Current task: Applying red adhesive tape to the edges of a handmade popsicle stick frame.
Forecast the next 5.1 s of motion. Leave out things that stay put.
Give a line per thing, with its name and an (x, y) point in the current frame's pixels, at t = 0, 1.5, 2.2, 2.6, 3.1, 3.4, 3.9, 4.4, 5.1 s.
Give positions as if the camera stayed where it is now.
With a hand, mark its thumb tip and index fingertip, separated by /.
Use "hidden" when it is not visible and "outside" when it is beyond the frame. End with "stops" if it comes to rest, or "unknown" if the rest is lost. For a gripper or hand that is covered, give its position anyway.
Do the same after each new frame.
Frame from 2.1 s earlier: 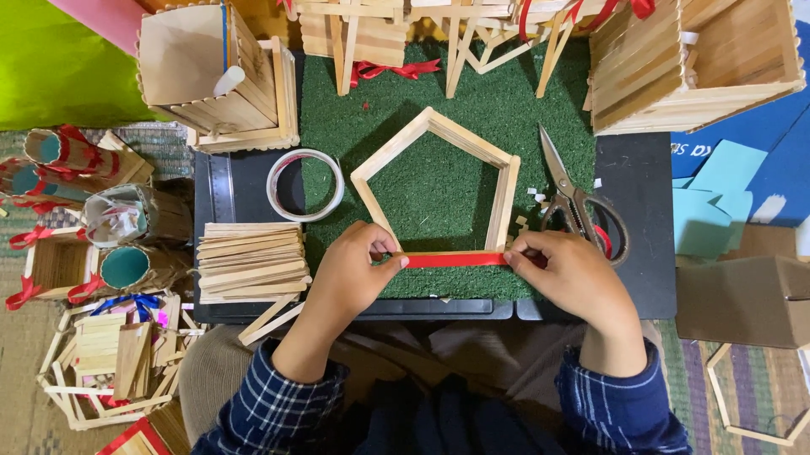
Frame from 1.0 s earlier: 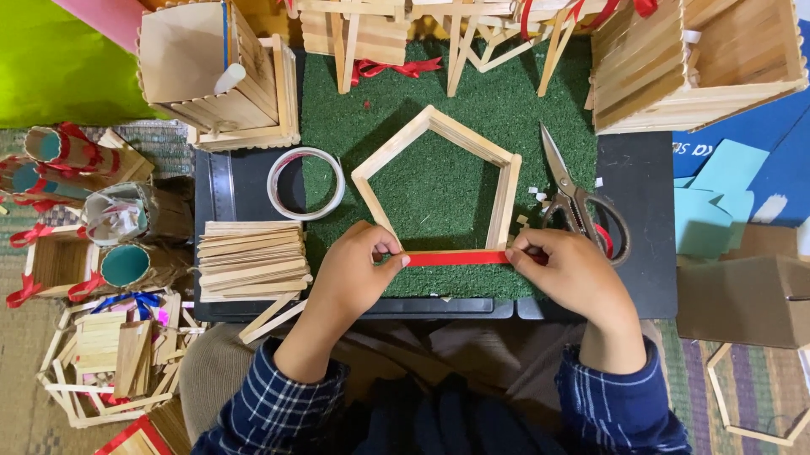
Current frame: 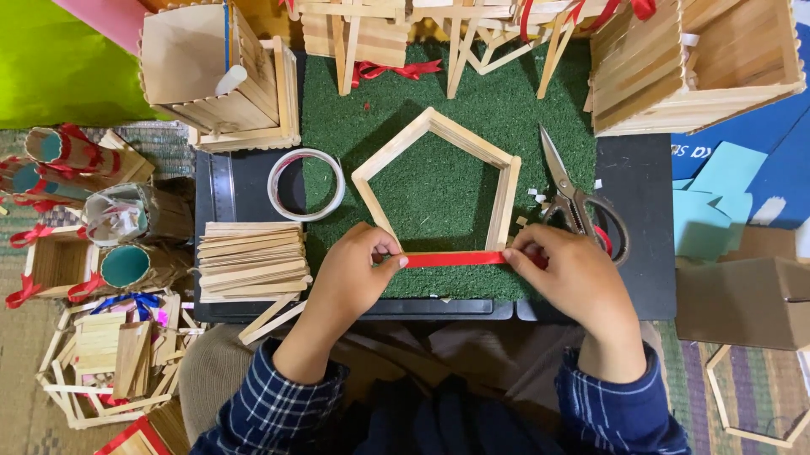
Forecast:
scissors: (572, 200) (572, 200) (653, 244) (585, 348) (537, 359) (531, 347) (525, 333) (527, 333) (531, 330)
left hand: (403, 263)/(397, 259) (404, 253)/(380, 256) (399, 241)/(370, 240) (486, 274)/(488, 247) (490, 264)/(500, 250) (493, 261)/(500, 249) (490, 269)/(501, 252) stops
right hand: (514, 259)/(517, 257) (608, 240)/(617, 227) (657, 283)/(663, 261) (566, 386)/(545, 347) (564, 408)/(511, 362) (560, 402)/(504, 346) (540, 384)/(506, 340) (527, 382)/(507, 352) (530, 389)/(519, 354)

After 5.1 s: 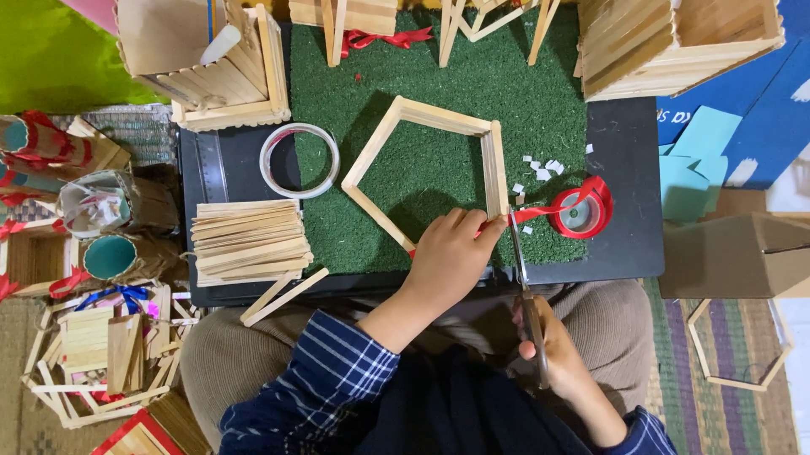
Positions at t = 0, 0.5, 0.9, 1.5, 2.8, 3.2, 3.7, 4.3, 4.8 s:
scissors: (526, 296) (530, 296) (528, 297) (528, 297) (539, 285) (542, 307) (536, 329) (540, 356) (637, 236)
red ribbon roll: (581, 210) (581, 210) (581, 210) (581, 210) (581, 210) (581, 210) (581, 210) (556, 224) (558, 226)
left hand: (487, 235)/(499, 216) (489, 235)/(498, 218) (489, 235)/(501, 216) (489, 235)/(500, 216) (492, 234)/(500, 219) (470, 235)/(492, 224) (479, 234)/(500, 211) (484, 259)/(494, 248) (477, 266)/(500, 246)
right hand: (530, 350)/(514, 321) (528, 351)/(518, 318) (522, 351)/(515, 315) (538, 344)/(511, 305) (545, 334)/(519, 306) (584, 365)/(520, 321) (600, 394)/(517, 357) (581, 437)/(532, 343) (625, 268)/(664, 244)

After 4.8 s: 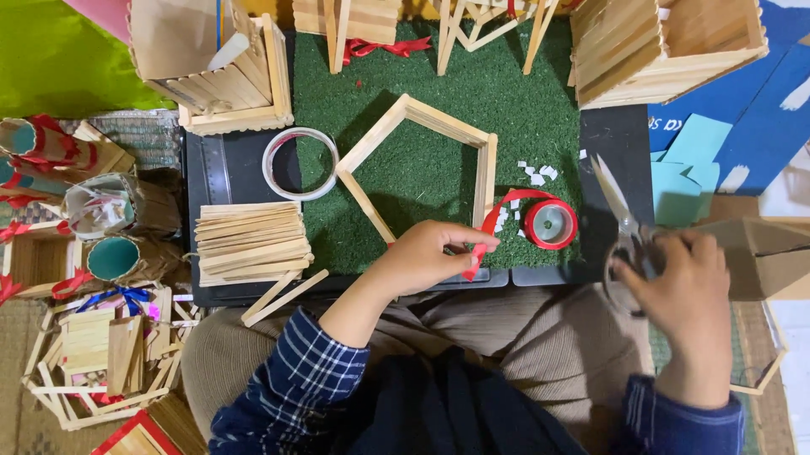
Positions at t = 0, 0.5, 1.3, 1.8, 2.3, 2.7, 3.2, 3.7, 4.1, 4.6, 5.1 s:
pentagon popsicle stick frame: (421, 174) (421, 174) (421, 174) (414, 175) (427, 166) (427, 166) (426, 166) (455, 167) (438, 174) stops
scissors: (629, 235) (604, 184) (603, 187) (603, 187) (603, 187) (603, 187) (603, 187) (603, 187) (603, 187) (594, 187) (618, 229)
white tape roll: (301, 164) (301, 164) (301, 164) (301, 164) (301, 164) (293, 160) (303, 132) (292, 141) (302, 140) (315, 143) (352, 147)
red ribbon roll: (549, 224) (552, 219) (534, 218) (542, 221) (546, 221) (544, 221) (587, 209) stops
left hand: (471, 263)/(493, 244) (472, 264)/(496, 248) (437, 232)/(446, 203) (429, 244)/(454, 231) (427, 226)/(436, 194) (344, 181)/(323, 175) (325, 161)/(320, 160) (319, 162)/(315, 162) (333, 162)/(330, 161) (332, 173)/(323, 162) (343, 179)/(347, 158)
right hand: (618, 267)/(655, 243) (602, 206)/(626, 189) (512, 201)/(512, 204) (545, 171)/(536, 167) (550, 166)/(548, 151) (533, 167)/(532, 147) (494, 201)/(475, 194) (536, 189)/(514, 178) (530, 197)/(527, 155) (591, 219)/(624, 203) (595, 263)/(598, 228)

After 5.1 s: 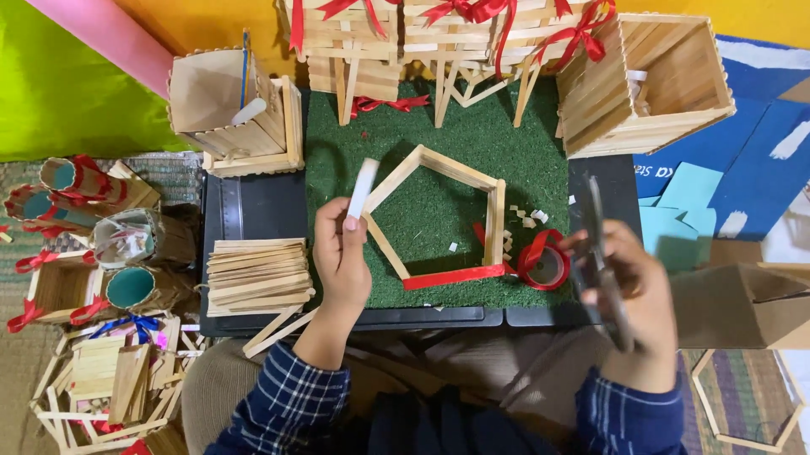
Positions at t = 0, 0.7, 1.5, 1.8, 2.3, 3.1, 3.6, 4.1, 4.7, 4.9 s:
scissors: (600, 268) (519, 252) (497, 279) (491, 274) (489, 278) (490, 279) (485, 287) (477, 295) (503, 264) (554, 227)
white tape roll: (361, 195) (447, 237) (387, 197) (402, 208) (407, 211) (404, 216) (354, 221) (360, 224) (326, 215) (344, 225)
left hand: (353, 221)/(356, 203) (462, 274)/(469, 268) (381, 241)/(391, 233) (394, 254)/(402, 244) (406, 257)/(408, 248) (403, 254)/(407, 249) (370, 251)/(395, 253) (394, 266)/(400, 264) (371, 244)/(376, 247) (389, 260)/(391, 262)
right hand: (578, 299)/(581, 267) (489, 262)/(493, 250) (489, 350)/(493, 291) (467, 349)/(501, 274) (464, 347)/(501, 284) (464, 335)/(499, 287) (500, 314)/(511, 283) (495, 323)/(503, 292) (509, 286)/(525, 264) (542, 251)/(574, 239)

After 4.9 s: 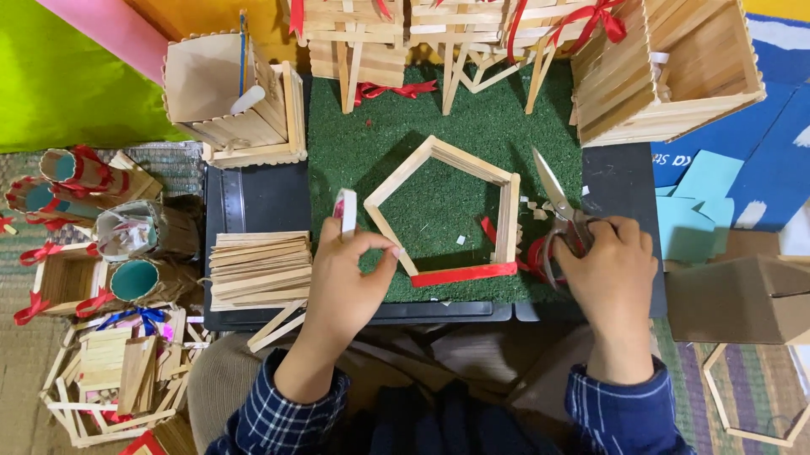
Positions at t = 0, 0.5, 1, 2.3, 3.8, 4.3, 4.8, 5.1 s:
white tape roll: (346, 217) (361, 224) (366, 225) (354, 227) (353, 227) (354, 227) (349, 227) (343, 232)
left hand: (393, 254)/(395, 257) (402, 259)/(411, 260) (412, 262)/(423, 258) (407, 261)/(407, 258) (407, 261)/(409, 256) (406, 260)/(408, 256) (376, 237)/(391, 223) (387, 241)/(385, 217)
right hand: (554, 246)/(588, 233) (483, 249)/(480, 236) (433, 261)/(431, 261) (421, 277)/(429, 275) (426, 277)/(439, 277) (426, 272)/(440, 263) (504, 254)/(514, 222) (499, 250)/(491, 233)

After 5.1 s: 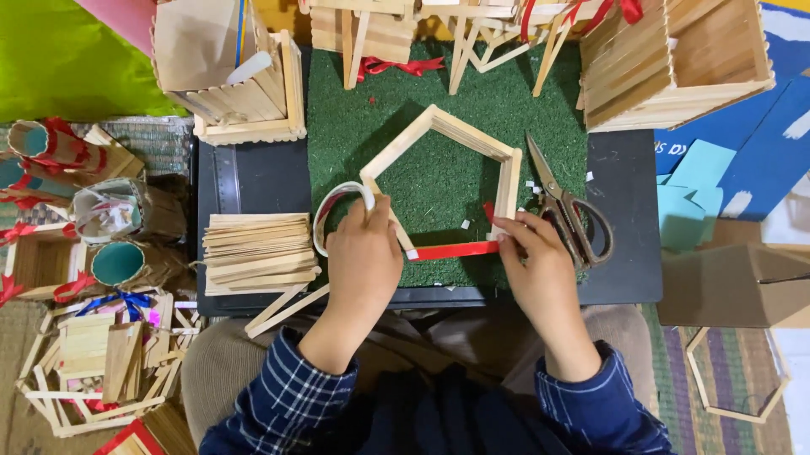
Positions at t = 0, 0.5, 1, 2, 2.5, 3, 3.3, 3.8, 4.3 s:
scissors: (559, 200) (558, 197) (581, 185) (486, 240) (474, 246) (493, 241) (495, 255) (488, 265) (493, 259)
white tape roll: (344, 216) (332, 172) (346, 177) (364, 180) (330, 173) (347, 171) (383, 179) (400, 191) (394, 196)
left hand: (390, 226)/(388, 201) (363, 210)/(375, 159) (369, 212)/(405, 188) (423, 221)/(416, 206) (381, 196)/(391, 220) (360, 199)/(380, 166) (383, 225)/(371, 175) (401, 240)/(398, 204) (387, 226)/(389, 214)
right hand: (504, 238)/(497, 221) (551, 229)/(587, 213) (550, 210)/(604, 202) (482, 254)/(516, 229) (477, 265)/(504, 239) (465, 283)/(513, 239) (461, 320)/(511, 253) (461, 330)/(510, 262) (462, 333)/(508, 259)

